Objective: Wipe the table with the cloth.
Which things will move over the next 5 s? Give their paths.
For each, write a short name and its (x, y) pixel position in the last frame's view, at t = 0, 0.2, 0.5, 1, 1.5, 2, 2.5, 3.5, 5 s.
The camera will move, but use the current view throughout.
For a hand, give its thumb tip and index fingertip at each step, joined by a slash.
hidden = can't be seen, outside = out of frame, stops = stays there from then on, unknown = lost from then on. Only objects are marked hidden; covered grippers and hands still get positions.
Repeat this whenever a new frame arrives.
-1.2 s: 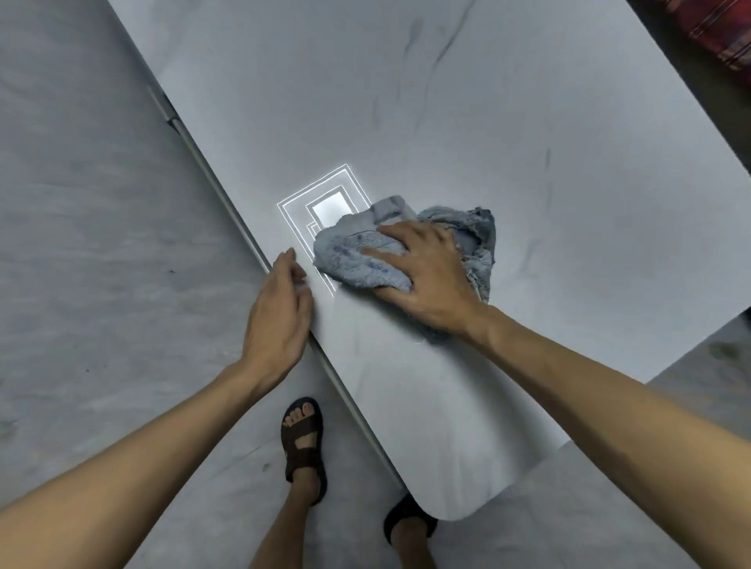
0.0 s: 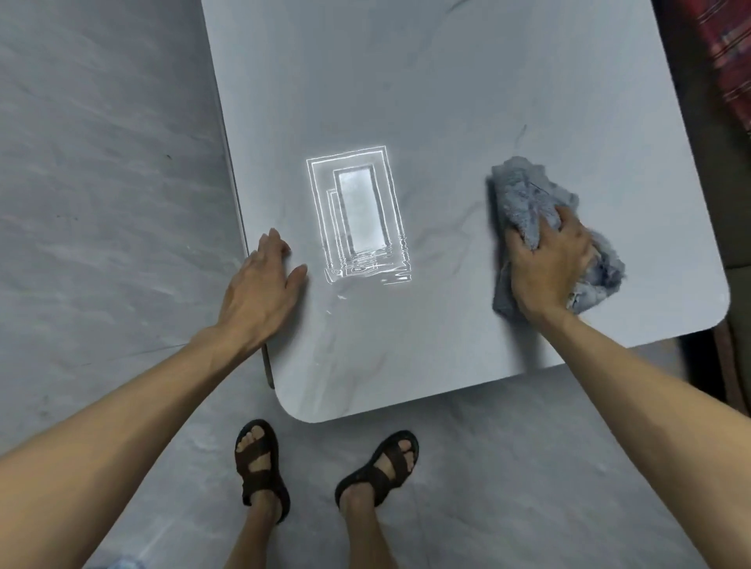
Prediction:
blue-gray cloth: (552, 238) (530, 241) (398, 238) (357, 307) (577, 305) (382, 319) (413, 360) (486, 316) (330, 282)
left hand: (302, 262)/(284, 243) (277, 261)/(271, 244) (240, 278)/(233, 261) (293, 307)/(276, 284) (300, 310)/(283, 291) (257, 301)/(255, 284) (314, 340)/(301, 317) (326, 331)/(326, 311) (253, 313)/(241, 276)
right hand: (512, 228)/(528, 213) (500, 213)/(524, 210) (341, 245)/(359, 214) (347, 369)/(318, 337) (538, 300)/(556, 286) (324, 323)/(349, 290) (417, 410)/(392, 373) (490, 342)/(476, 299) (306, 328)/(292, 291)

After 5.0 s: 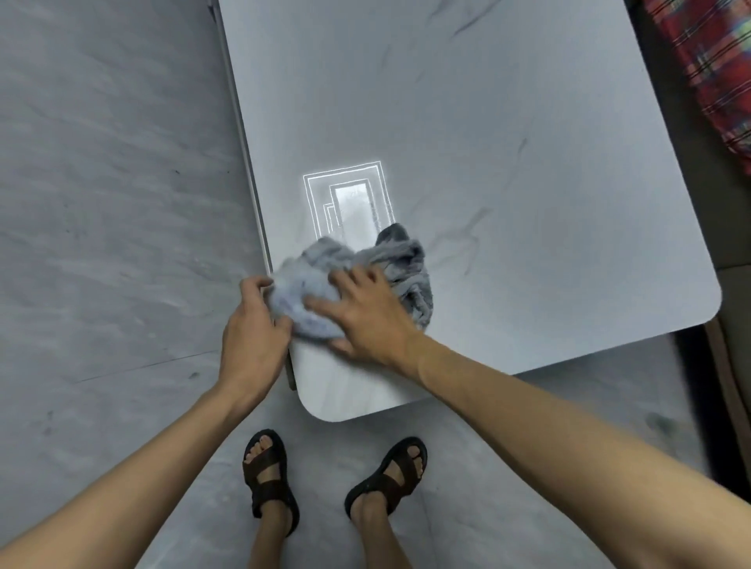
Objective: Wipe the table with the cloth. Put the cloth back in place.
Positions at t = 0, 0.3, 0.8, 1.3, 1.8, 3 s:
blue-gray cloth: (350, 285) (492, 314) (414, 366) (175, 556) outside outside
left hand: (278, 315)/(267, 280) (317, 354)/(318, 320) (280, 415)/(273, 383) outside outside outside
right hand: (328, 329)/(314, 294) (490, 344)/(483, 310) (375, 371)/(391, 341) (178, 509)/(182, 506) outside outside

